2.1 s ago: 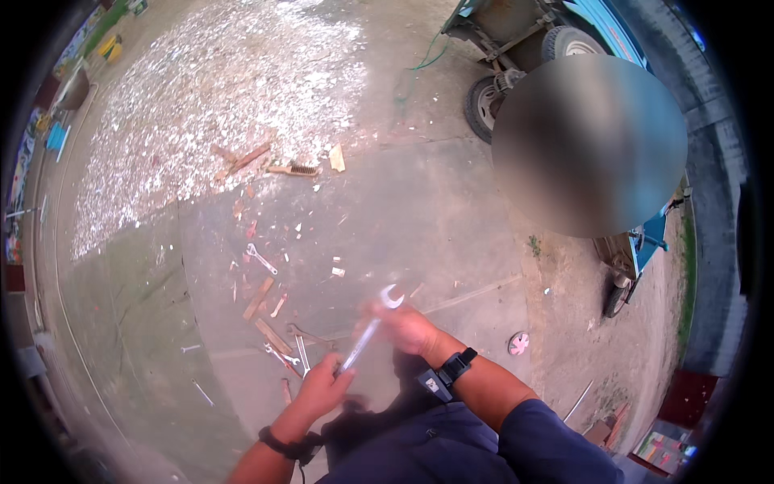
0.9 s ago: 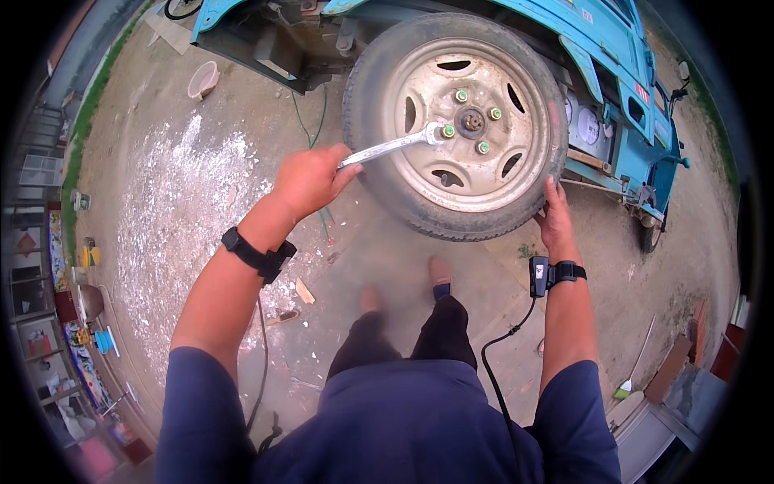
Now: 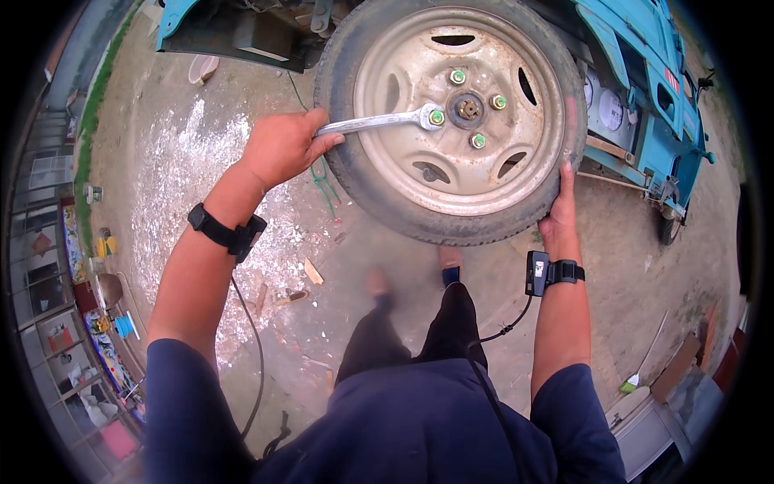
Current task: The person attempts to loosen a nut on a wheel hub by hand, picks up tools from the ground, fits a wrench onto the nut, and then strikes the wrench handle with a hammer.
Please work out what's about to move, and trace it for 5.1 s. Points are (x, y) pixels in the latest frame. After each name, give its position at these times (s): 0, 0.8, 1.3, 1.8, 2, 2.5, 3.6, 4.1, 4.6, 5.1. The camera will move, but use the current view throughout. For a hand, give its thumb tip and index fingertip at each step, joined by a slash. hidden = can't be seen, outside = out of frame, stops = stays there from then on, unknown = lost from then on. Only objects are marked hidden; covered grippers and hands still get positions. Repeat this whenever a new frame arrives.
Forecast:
large silver combination wrench: (370, 122) (353, 129) (372, 127) (374, 126) (373, 132) (356, 145) (337, 143) stops
wheel with cream rim and green nuts: (462, 113) (463, 117) (461, 110) (465, 104) (466, 107) (445, 112) stops
left hand: (338, 139)/(317, 130) (342, 136)/(314, 127) (342, 138)/(314, 131) (346, 138)/(316, 133) (347, 143)/(318, 137) (327, 166)/(306, 161) (376, 429)/(377, 429) (384, 440)/(389, 438) (400, 447)/(407, 445) (423, 456)/(430, 454)
right hand: (569, 159)/(547, 155) (570, 161)/(548, 156) (572, 159)/(548, 152) (573, 157)/(550, 151) (574, 154)/(550, 148) (503, 166)/(541, 136) (390, 110)/(405, 49) (360, 181)/(369, 122) (321, 342)/(306, 322) (338, 358)/(329, 342)

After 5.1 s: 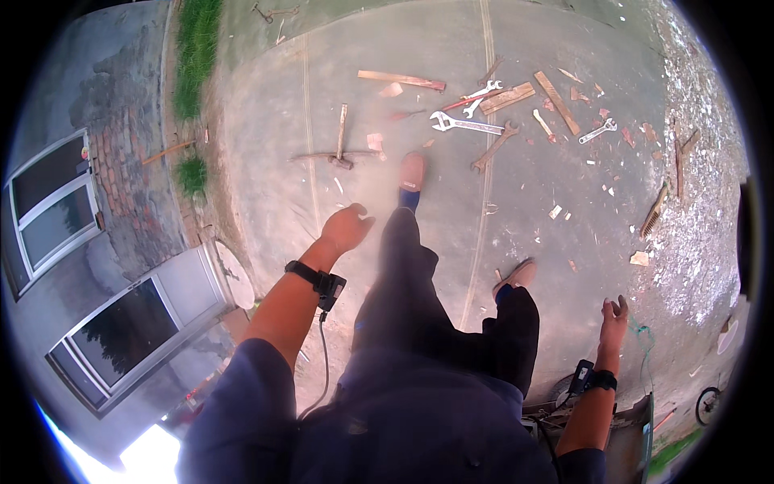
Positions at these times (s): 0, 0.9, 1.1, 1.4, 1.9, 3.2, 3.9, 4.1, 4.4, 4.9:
wooden-handled ball-peen hammer: (341, 139) (340, 139) (332, 154) (339, 141) (579, 371) outside outside outside outside (620, 477)
left hand: (371, 220)/(361, 214) (345, 134)/(345, 130) (321, 154)/(320, 151) (315, 150)/(315, 147) (506, 345)/(521, 318) (628, 476)/(632, 470) (630, 477)/(636, 471) (634, 473)/(640, 467) (631, 472)/(637, 469) (634, 464)/(641, 459)
right hand: (607, 302)/(619, 295) (466, 220)/(478, 215) (462, 231)/(474, 230) (452, 239)/(459, 238) (589, 338)/(573, 308) (583, 467)/outside stops

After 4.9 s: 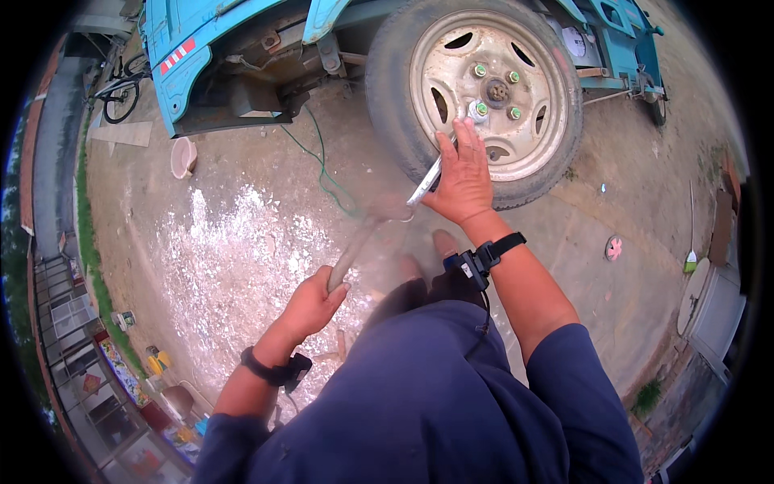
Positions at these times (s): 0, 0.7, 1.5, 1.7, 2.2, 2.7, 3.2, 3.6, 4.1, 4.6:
large silver combination wrench: (437, 167) (450, 184) (455, 172) (458, 167) (462, 172) (488, 168) (526, 146) (550, 151) (541, 165) (534, 165)
wooden-handled ball-peen hammer: (350, 257) (333, 276) (363, 237) (369, 193) (430, 95) (427, 82) (425, 72) (422, 61) stops
left hand: (342, 283)/(329, 283) (341, 303)/(334, 306) (374, 261)/(367, 264) (380, 224)/(364, 220) (418, 120)/(409, 93) (412, 102)/(403, 65) (406, 92)/(403, 56) (403, 79)/(403, 46) (405, 79)/(405, 46) (410, 76)/(407, 45)
right hand: (426, 190)/(442, 132) (449, 188)/(450, 143) (421, 211)/(428, 221) (425, 196)/(423, 203) (430, 214)/(429, 220) (480, 235)/(478, 236) (556, 194)/(554, 190) (573, 205)/(571, 203) (561, 217)/(559, 216) (546, 214)/(547, 215)

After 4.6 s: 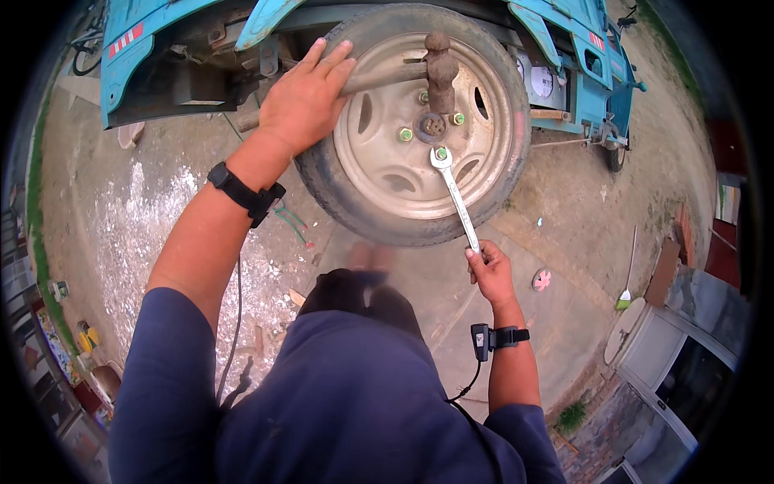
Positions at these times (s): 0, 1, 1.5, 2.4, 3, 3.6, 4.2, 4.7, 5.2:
large silver combination wrench: (460, 204) (458, 184) (468, 151) (475, 175) (447, 189) (436, 192) (445, 195) (452, 192) (460, 188)
wooden-handled ball-peen hammer: (365, 80) (285, 143) (370, 345) (457, 315) (457, 315) (425, 321) (457, 316) (460, 311) (466, 305)
left hand: (345, 94)/(350, 61) (291, 182)/(268, 164) (384, 368)/(367, 363) (475, 330)/(469, 325) (477, 331)/(471, 325) (454, 330)/(451, 325) (468, 327)/(465, 324) (475, 323)/(470, 319) (485, 320)/(480, 318)
right hand: (466, 251)/(467, 251) (453, 195)/(458, 168) (474, 163)/(470, 140) (454, 164)/(441, 129) (429, 172)/(430, 131) (418, 170)/(424, 128) (422, 173)/(426, 132) (428, 170)/(426, 131) (438, 171)/(432, 134)

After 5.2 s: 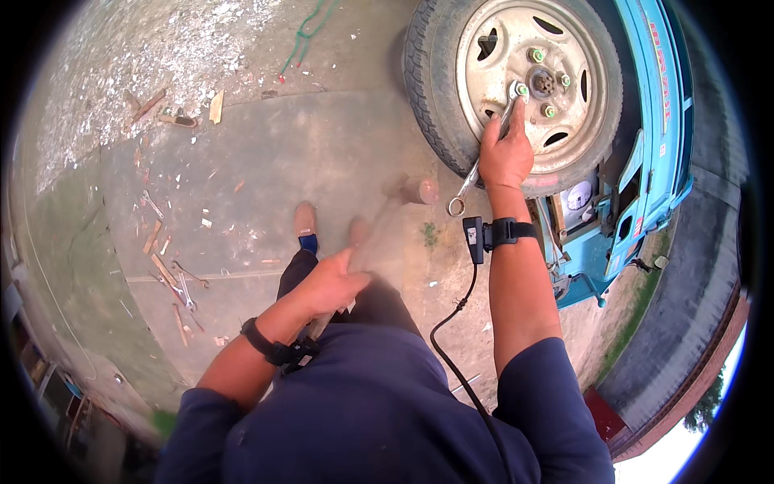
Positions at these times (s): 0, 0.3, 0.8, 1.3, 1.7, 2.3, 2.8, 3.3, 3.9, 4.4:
large silver combination wrench: (484, 152) (475, 146) (487, 147) (465, 119) (454, 101) (455, 103) (456, 104) (458, 112) (458, 92) (478, 33)
wooden-handled ball-peen hammer: (366, 244) (308, 215) (309, 238) (301, 210) (320, 216) (286, 164) (295, 197) (273, 217) (215, 230) (234, 231)
left hand: (366, 278)/(362, 272) (322, 250)/(319, 242) (320, 272)/(318, 263) (313, 245)/(311, 234) (328, 252)/(327, 243) (294, 193)/(291, 186) (301, 235)/(299, 226) (287, 251)/(284, 243) (229, 235)/(227, 242) (247, 241)/(246, 246)
right hand: (492, 120)/(521, 99) (482, 116)/(518, 96) (463, 192)/(492, 131) (451, 162)/(475, 100) (429, 129)/(466, 82) (421, 126)/(465, 81) (416, 118)/(465, 78) (433, 138)/(461, 88) (424, 100)/(472, 61) (435, 21)/(429, 12)

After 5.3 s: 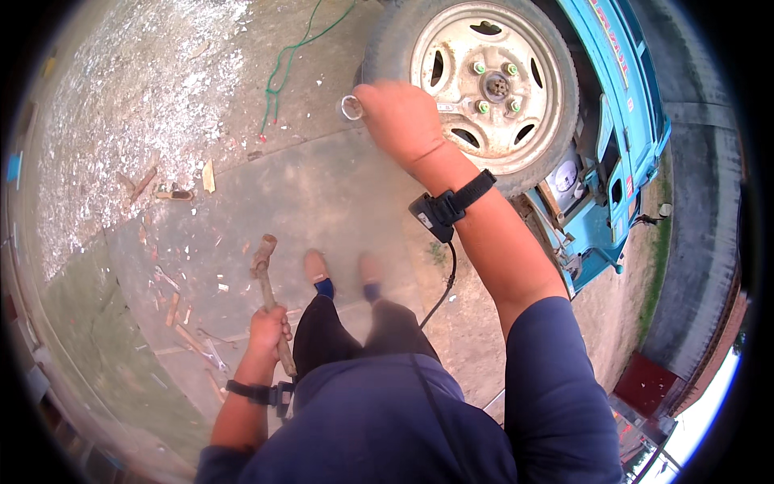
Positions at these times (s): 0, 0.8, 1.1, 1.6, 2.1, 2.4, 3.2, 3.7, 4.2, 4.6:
large silver combination wrench: (417, 108) (424, 100) (423, 117) (425, 134) (427, 139) (419, 128) (430, 146) (431, 149) (435, 153) (416, 135)
wooden-handled ball-peen hammer: (269, 299) (272, 297) (269, 295) (284, 250) (289, 220) (279, 202) (253, 163) (307, 236) (299, 235) (289, 208)
left hand: (283, 305)/(281, 311) (287, 304)/(285, 309) (282, 301)/(281, 306) (302, 272)/(303, 267) (297, 243)/(291, 242) (290, 222)/(286, 219) (274, 204)/(268, 203) (310, 265)/(304, 257) (313, 265)/(307, 259) (301, 235)/(295, 229)
right hand: (364, 105)/(367, 105) (365, 100)/(378, 90) (383, 145)/(389, 110) (401, 166)/(395, 135) (400, 165)/(396, 136) (393, 158)/(392, 125) (402, 165)/(398, 143) (404, 154)/(395, 141) (412, 180)/(403, 143) (403, 169)/(407, 122)

